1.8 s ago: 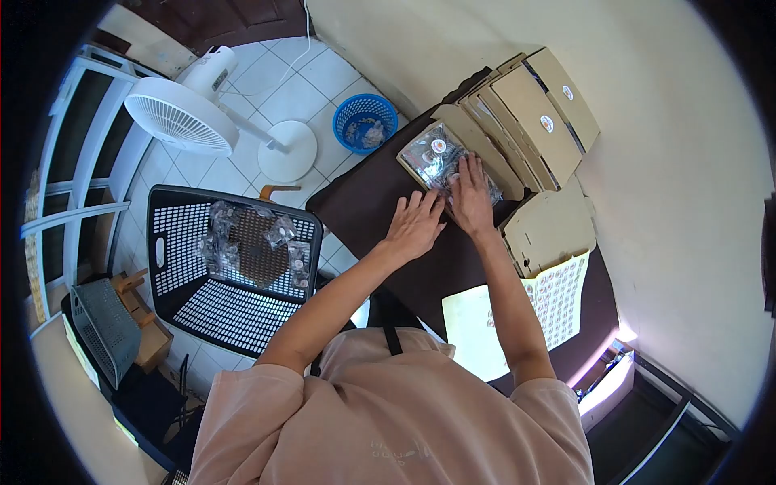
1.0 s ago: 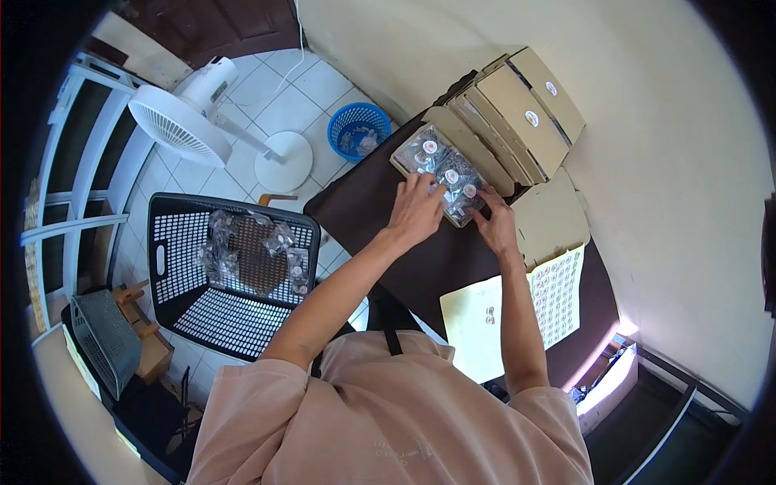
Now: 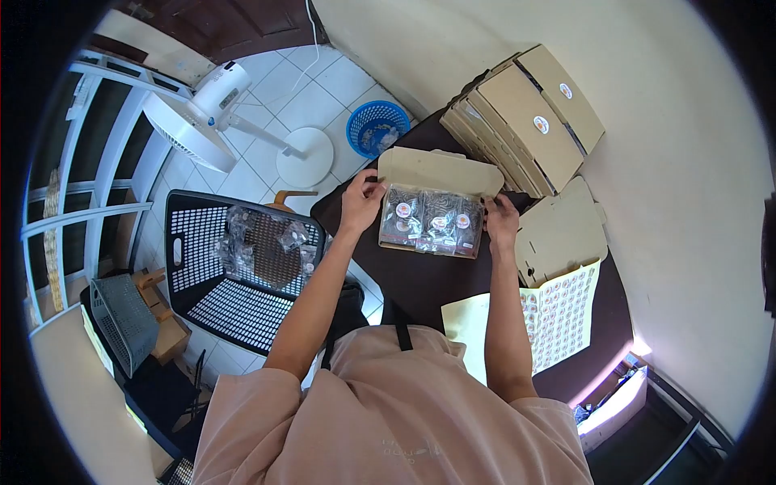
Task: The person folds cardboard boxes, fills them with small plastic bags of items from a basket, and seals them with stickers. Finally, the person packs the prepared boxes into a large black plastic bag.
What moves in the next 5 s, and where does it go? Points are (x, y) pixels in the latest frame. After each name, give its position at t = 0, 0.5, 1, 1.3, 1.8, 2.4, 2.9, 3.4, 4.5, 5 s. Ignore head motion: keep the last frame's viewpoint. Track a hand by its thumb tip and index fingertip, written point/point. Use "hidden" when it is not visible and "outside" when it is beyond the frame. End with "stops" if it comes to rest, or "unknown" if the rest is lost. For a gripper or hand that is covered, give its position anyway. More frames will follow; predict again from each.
cardboard box filled with small bags: (433, 213) (432, 217) (434, 221) (433, 220) (435, 228) (433, 240) (425, 240) (426, 247) (426, 242) (426, 240)
left hand: (384, 185)/(377, 171) (386, 183)/(384, 179) (383, 194)/(382, 189) (382, 193)/(381, 189) (378, 209)/(378, 205) (383, 230)/(381, 222) (384, 243)/(381, 229) (405, 275)/(411, 244) (410, 275)/(420, 258) (406, 268)/(419, 257)
right hand: (487, 198)/(487, 197) (487, 194)/(488, 206) (490, 203)/(492, 206) (490, 199)/(493, 200) (487, 211)/(488, 205) (483, 240)/(485, 226) (439, 273)/(446, 237) (452, 272)/(449, 241) unknown

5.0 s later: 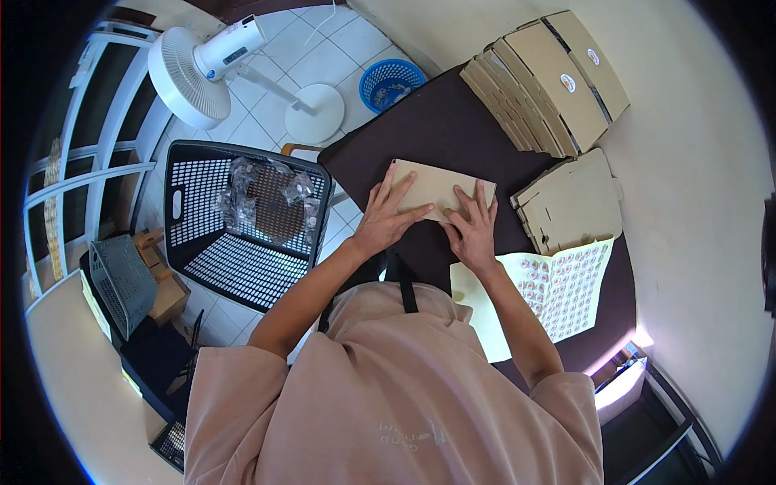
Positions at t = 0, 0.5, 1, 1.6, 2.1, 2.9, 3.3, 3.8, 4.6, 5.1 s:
round logo sticker: hidden hidden hidden hidden (527, 267) (492, 235) (442, 198) stops
left hand: (416, 220)/(431, 208) (415, 227)/(432, 210) (446, 218)/(461, 196) (462, 217)/(469, 185) (462, 220)/(472, 185) (434, 214)/(433, 171) (434, 214)/(432, 174) (434, 220)/(441, 203) (431, 220)/(435, 201) (401, 193)/(385, 185)
right hand: (445, 224)/(446, 214) (448, 224)/(448, 221) (454, 249)/(453, 232) (531, 277)/(535, 271) (528, 267)/(527, 265) (494, 235)/(500, 236) (448, 195)/(449, 187) (451, 190)/(466, 179) (452, 198)/(470, 188) (450, 228)/(457, 189)

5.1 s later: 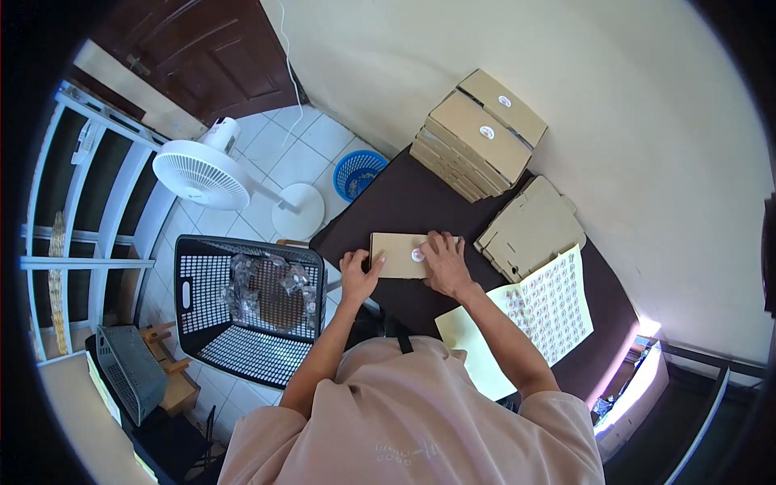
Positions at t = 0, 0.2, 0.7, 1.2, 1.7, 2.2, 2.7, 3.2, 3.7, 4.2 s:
cardboard box filled with small bags: (410, 256) (406, 244) (477, 121) (487, 125) stops
round logo sticker: (417, 255) (418, 243) (494, 124) stops
empty folding cardboard box: (530, 229) (530, 229) (530, 229) (530, 229) (537, 227) (575, 240) (389, 258) (386, 261) (385, 249) (383, 248)
left hand: (381, 260)/(368, 256) (336, 243)/(349, 243) (358, 239)/(365, 240) (404, 265)/(406, 265) (386, 265)/(389, 265) (418, 271)/(429, 267) (340, 277)/(336, 268) (332, 308)/(337, 282) (345, 289)/(352, 282) (359, 287)/(357, 282)
right hand: (427, 281)/(425, 246) (431, 277)/(428, 238) (491, 156)/(503, 124) (504, 212)/(515, 226) (512, 221)/(511, 225) (556, 275)/(558, 289) (381, 289)/(380, 283) (441, 303)/(430, 294) (439, 273)/(429, 272) (418, 284)/(420, 278)

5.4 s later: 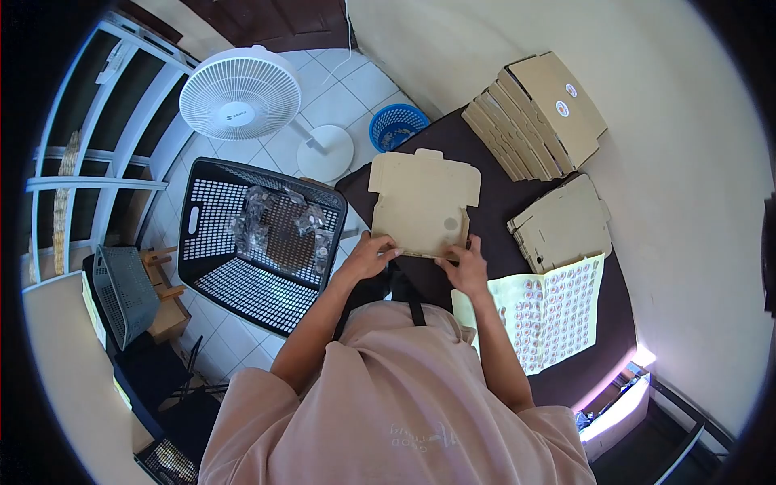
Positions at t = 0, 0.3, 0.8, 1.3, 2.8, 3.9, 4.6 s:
empty folding cardboard box: (423, 205) (424, 206) (427, 219) (477, 163) stops
small clear zip bag of items: (310, 219) (310, 219) (310, 219) (310, 219) (324, 218) (197, 294) (205, 290)
left hand: (397, 252)/(389, 243) (374, 205)/(365, 203) (381, 211)/(381, 207) (450, 141)/(452, 114) (207, 343)/(211, 340) (175, 297)/(175, 294) (175, 282)/(182, 287)
right hand: (444, 257)/(453, 248) (478, 212)/(485, 209) (465, 213)/(473, 200) (510, 182)/(517, 183) (317, 226)/(330, 215) (179, 293)/(181, 282) (198, 289)/(199, 290)

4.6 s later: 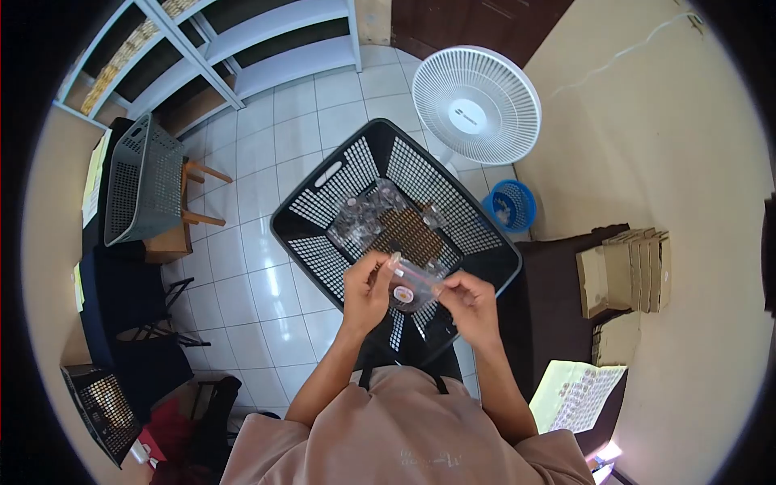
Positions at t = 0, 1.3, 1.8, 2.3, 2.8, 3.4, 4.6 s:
empty folding cardboard box: (601, 279) (601, 279) (601, 279) (601, 279) (601, 279) (600, 278) (632, 361)
small clear zip bag of items: (411, 286) (563, 320) (567, 324) (553, 315) (426, 282) hidden hidden
left hand: (393, 259)/(396, 271) (574, 316)/(573, 312) (578, 319)/(577, 316) (560, 312)/(561, 309) (430, 281)/(426, 277) (408, 290)/(404, 286) (531, 280)/(533, 278)
right hand: (437, 290)/(438, 291) (574, 336)/(570, 327) (573, 343)/(571, 332) (569, 339)/(566, 333) (605, 343)/(606, 343) (611, 295)/(608, 304) (632, 388)/(630, 387)

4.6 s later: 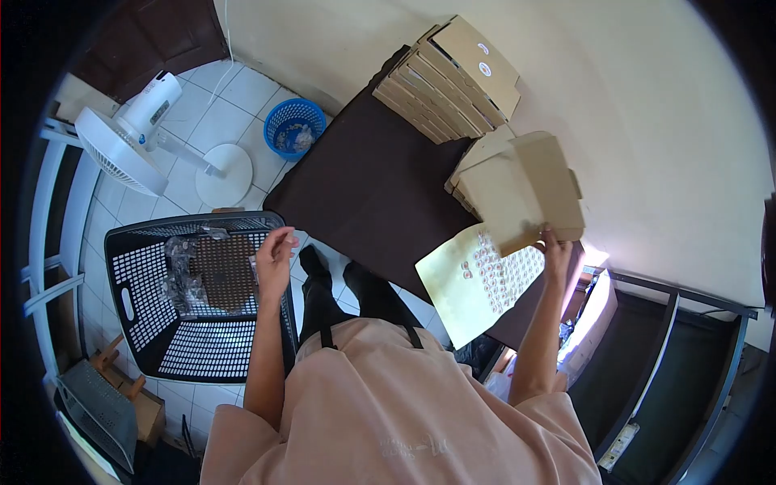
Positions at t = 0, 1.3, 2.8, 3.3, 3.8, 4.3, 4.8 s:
empty folding cardboard box: (524, 194) (500, 164) stops
left hand: (289, 237)/(292, 230) (469, 215)/(457, 184) (450, 201)/(442, 177) (452, 49)/(429, 23) (456, 54)/(433, 31) (439, 58)/(413, 33) (286, 290)/(274, 278)
right hand: (549, 226)/(546, 223) (521, 210)/(524, 220) (516, 215)/(521, 221) (516, 110)/(515, 115) (499, 104)/(504, 114) (502, 170)/(494, 179) (433, 338)/(435, 343)

